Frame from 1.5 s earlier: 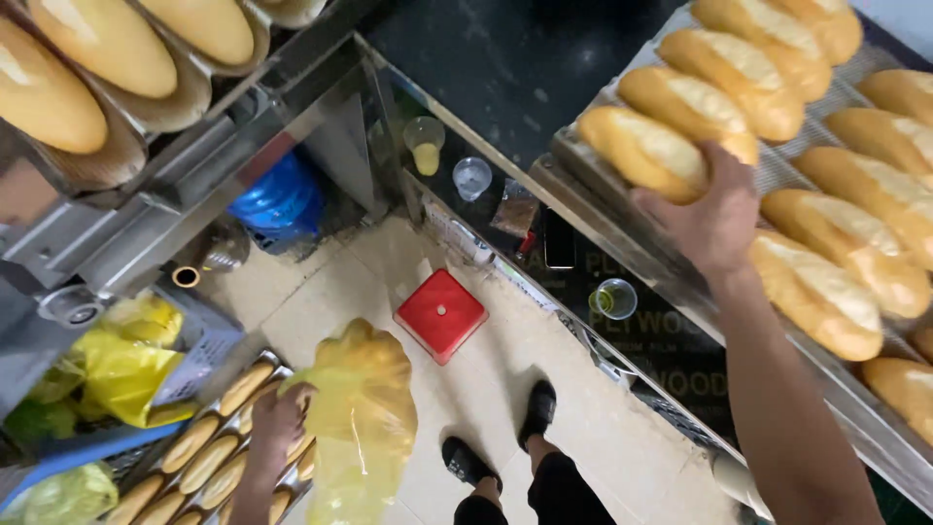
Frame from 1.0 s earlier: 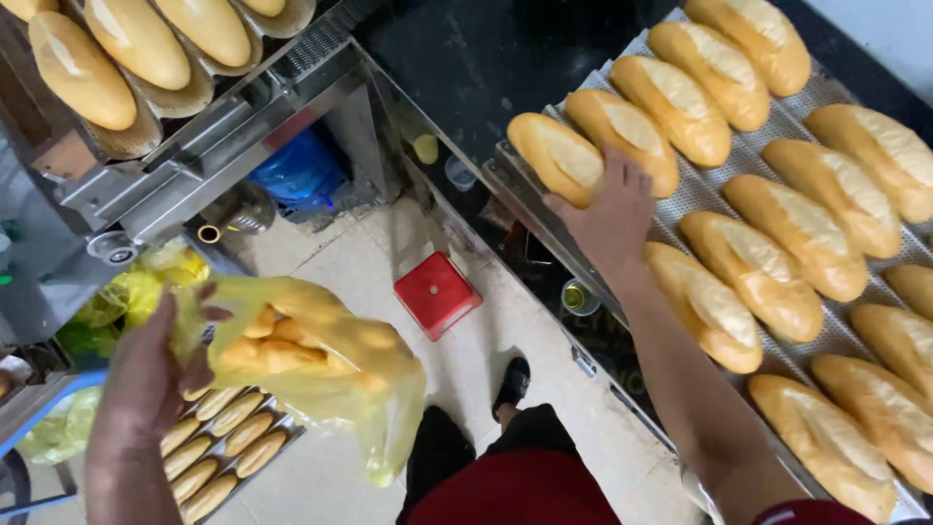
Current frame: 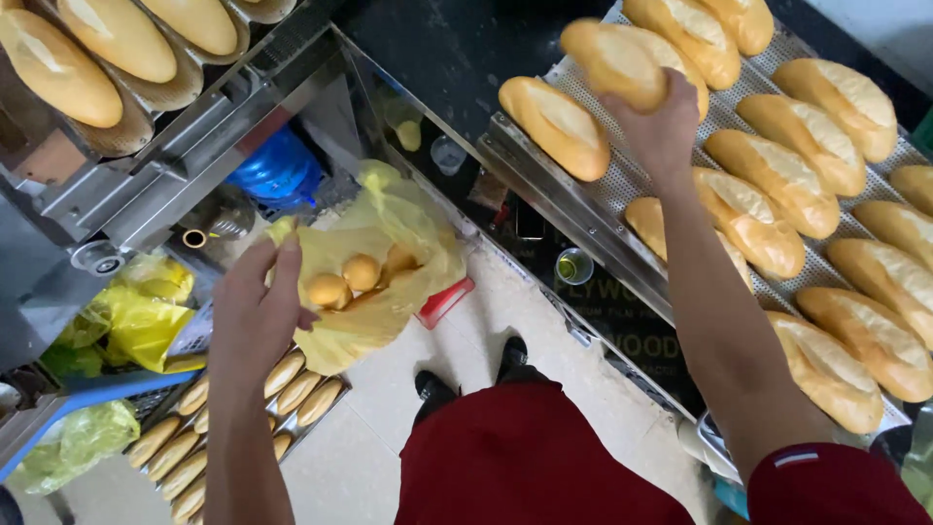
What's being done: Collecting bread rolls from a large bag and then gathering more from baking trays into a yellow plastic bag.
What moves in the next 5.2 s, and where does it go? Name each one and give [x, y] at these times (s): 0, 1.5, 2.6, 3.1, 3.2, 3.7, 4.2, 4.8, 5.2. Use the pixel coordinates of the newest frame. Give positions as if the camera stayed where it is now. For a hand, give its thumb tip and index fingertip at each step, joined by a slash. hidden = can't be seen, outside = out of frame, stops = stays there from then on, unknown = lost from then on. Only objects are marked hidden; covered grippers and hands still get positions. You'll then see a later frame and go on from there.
yellow plastic bag: [364, 270] [434, 254] [461, 240] [486, 222] [482, 219] [493, 214] [511, 230] [531, 276] [510, 378]
bread roll: [674, 70] [640, 59] [642, 41] [642, 41] [642, 41] [642, 41] [615, 36] [519, 258] [540, 441]
bread roll: [688, 32] [688, 32] [674, 19] [516, 158] [478, 216] hidden hidden hidden hidden
bread roll: [736, 17] [736, 17] [736, 17] [736, 17] [736, 17] outside hidden hidden hidden
left hand: [297, 244]/[301, 262] [283, 197]/[331, 155] [361, 216]/[352, 177] [381, 172]/[411, 133] [386, 150]/[408, 118] [361, 203]/[392, 165] [383, 207]/[414, 168] [452, 295]/[474, 198] [357, 390]/[427, 242]
right hand: [608, 103]/[654, 70] [633, 100]/[654, 77] [676, 52]/[725, 15] [570, 181]/[552, 118] [534, 200]/[512, 134] [707, 30]/outside [649, 48]/[638, 32] [574, 233]/[539, 209] [624, 242]/[634, 205]

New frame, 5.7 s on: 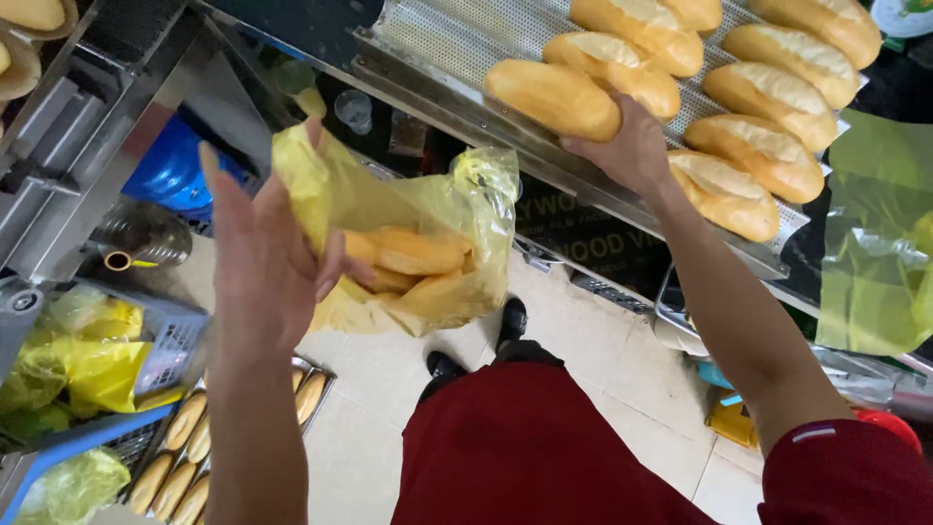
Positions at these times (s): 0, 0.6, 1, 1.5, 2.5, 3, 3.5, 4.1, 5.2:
yellow plastic bag: [401, 233] [434, 196] [411, 193] [396, 184] [467, 131] [474, 128] [464, 131] [453, 151] [447, 187]
bread roll: [553, 99] [587, 109] [460, 192] hidden hidden hidden hidden hidden hidden
bread roll: [615, 73] [610, 60] [496, 150] hidden hidden hidden hidden hidden hidden
bread roll: [639, 29] [639, 29] [639, 29] [627, 19] outside outside outside outside [611, 13]
bread roll: [688, 10] [688, 10] [688, 10] [688, 10] [688, 10] [688, 10] [688, 10] outside hidden
left hand: [203, 183]/[324, 135] [237, 157]/[340, 126] [243, 139]/[354, 93] [85, 235]/[265, 155] [316, 73]/[312, 87] [340, 64]/[335, 90] [330, 81]/[321, 105] [252, 133]/[344, 100] [219, 153]/[356, 81]
right hand: [567, 144]/[616, 89] [623, 138]/[662, 56] [558, 193]/[537, 176] [597, 50]/[618, 12] [670, 11]/outside outside outside outside [620, 64]/[667, 6]

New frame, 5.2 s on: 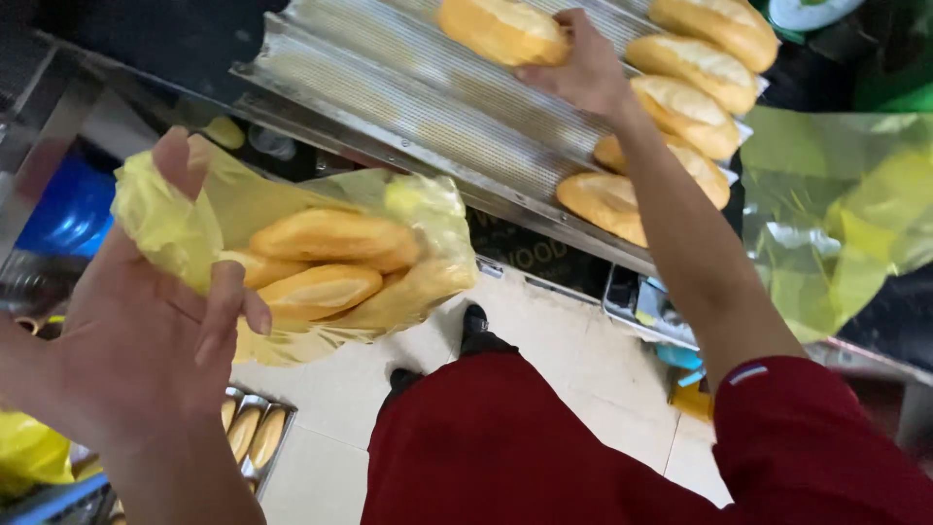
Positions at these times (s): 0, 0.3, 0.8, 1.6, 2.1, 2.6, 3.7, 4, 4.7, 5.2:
yellow plastic bag: [306, 262] [334, 272] [363, 266] [375, 273] [383, 249] [387, 234] [356, 253] [350, 266] [365, 240] [371, 209]
bread roll: [503, 29] [663, 182] [578, 227] hidden hidden hidden hidden hidden hidden hidden
bread roll: [602, 204] [602, 204] [583, 178] hidden hidden hidden hidden hidden hidden hidden
bread roll: [685, 168] [685, 168] [685, 168] [660, 167] [716, 95] [655, 156] hidden hidden hidden hidden
bread roll: [685, 117] [685, 117] [685, 117] [685, 117] [685, 117] [664, 108] hidden hidden hidden hidden
bread roll: [694, 73] [694, 73] [694, 73] [694, 73] [694, 73] [694, 73] [694, 73] [675, 91] [689, 54] [662, 96]
bread roll: [714, 25] [714, 25] [714, 25] [714, 25] [714, 25] [714, 25] [714, 25] [714, 25] [736, 25] [702, 41]
left hand: outside/[169, 162] [42, 293]/[201, 183] [70, 271]/[252, 174] [9, 246]/[279, 164] [105, 251]/[236, 141] [61, 216]/[265, 128] outside/[181, 170] outside/[229, 148] [160, 260]/[203, 171] [64, 226]/[241, 133]
right hand: [523, 78]/[564, 15] [691, 211]/[687, 175] [601, 264]/[627, 194] [662, 201]/[707, 147] [719, 136]/[730, 122] [679, 194]/[692, 120] [541, 182]/[539, 148] [676, 129]/[736, 70] [753, 54]/[745, 38] [682, 134]/[709, 80]

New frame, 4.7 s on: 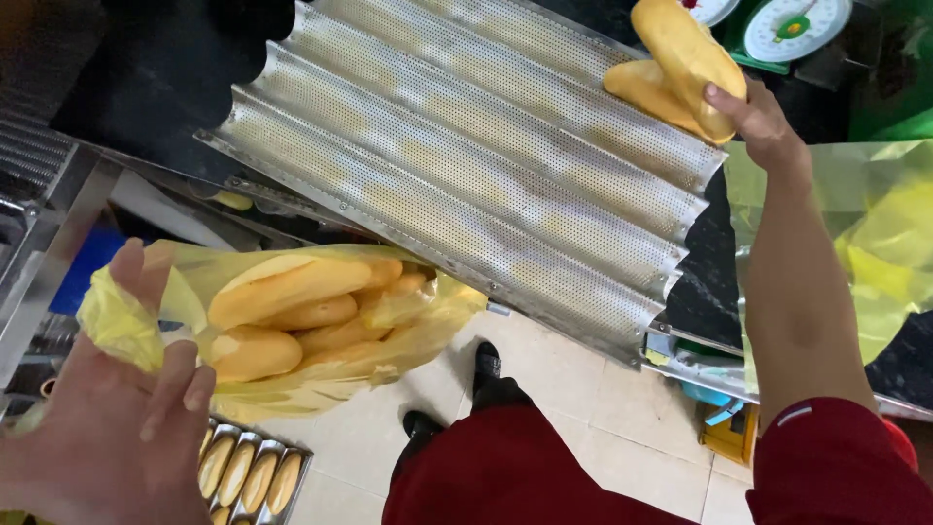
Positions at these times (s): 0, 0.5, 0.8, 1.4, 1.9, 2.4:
yellow plastic bag: [284, 321] [287, 291] [275, 305] [71, 517] outside outside
bread roll: [649, 95] [627, 136] [607, 122] [261, 411] outside outside
bread roll: [688, 66] [640, 75] [570, 90] [141, 394] outside outside
left hand: [28, 383]/[133, 266] outside/[154, 236] outside/[129, 260] outside outside outside
right hand: [709, 93]/[706, 74] [649, 173]/[672, 119] [624, 163]/[639, 115] [306, 426]/[244, 380] [317, 401]/[304, 382] [228, 449]/[232, 444]

